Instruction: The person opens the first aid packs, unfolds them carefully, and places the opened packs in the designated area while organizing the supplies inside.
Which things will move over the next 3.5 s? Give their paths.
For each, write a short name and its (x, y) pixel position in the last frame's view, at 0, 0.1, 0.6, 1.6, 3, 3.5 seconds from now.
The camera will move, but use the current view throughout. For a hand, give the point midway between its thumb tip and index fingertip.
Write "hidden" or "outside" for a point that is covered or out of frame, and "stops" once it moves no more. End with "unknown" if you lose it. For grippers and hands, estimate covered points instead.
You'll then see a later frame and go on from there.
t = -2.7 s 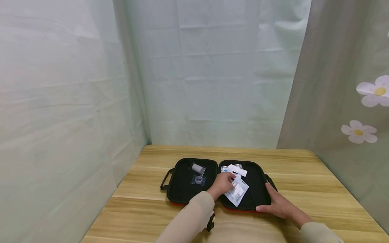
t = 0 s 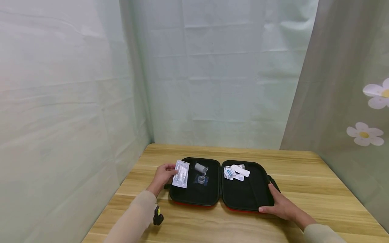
large white dressing packet: (181, 174) (181, 175) (183, 178) (184, 180) (193, 185) hidden
left hand: (170, 169) (170, 170) (172, 174) (172, 176) (181, 183) unknown

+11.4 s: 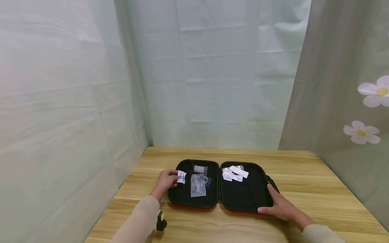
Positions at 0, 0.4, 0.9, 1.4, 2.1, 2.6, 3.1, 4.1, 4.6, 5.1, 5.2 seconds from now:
small blue and white wipe sachet: (181, 177) (182, 180) (184, 184) (186, 187) (191, 188) (195, 190) stops
left hand: (172, 175) (173, 179) (175, 183) (176, 186) (181, 188) (180, 183) (178, 179) (177, 187) (174, 189) stops

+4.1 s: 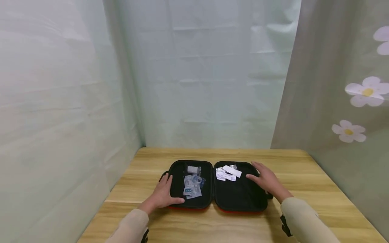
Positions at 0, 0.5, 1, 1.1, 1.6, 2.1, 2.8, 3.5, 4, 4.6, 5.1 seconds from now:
white wrapped adhesive bandage strip: (232, 171) (232, 171) (232, 171) (232, 171) (232, 170) (232, 170) (233, 169) (235, 175) (240, 173) (253, 176) (261, 183)
right hand: (243, 170) (237, 168) (237, 170) (236, 170) (236, 171) (234, 174) (234, 173) (237, 172) (242, 172) (257, 177) (264, 184)

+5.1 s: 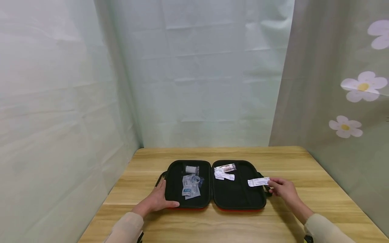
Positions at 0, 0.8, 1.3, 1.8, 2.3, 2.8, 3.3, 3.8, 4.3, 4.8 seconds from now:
white wrapped adhesive bandage strip: (259, 182) (258, 191) (255, 192) (252, 191) (250, 192) (247, 193) (243, 194) (237, 196) (234, 196) (233, 197)
right hand: (262, 182) (262, 191) (259, 192) (255, 190) (254, 191) (250, 191) (247, 194) (243, 197) (242, 194) (243, 192)

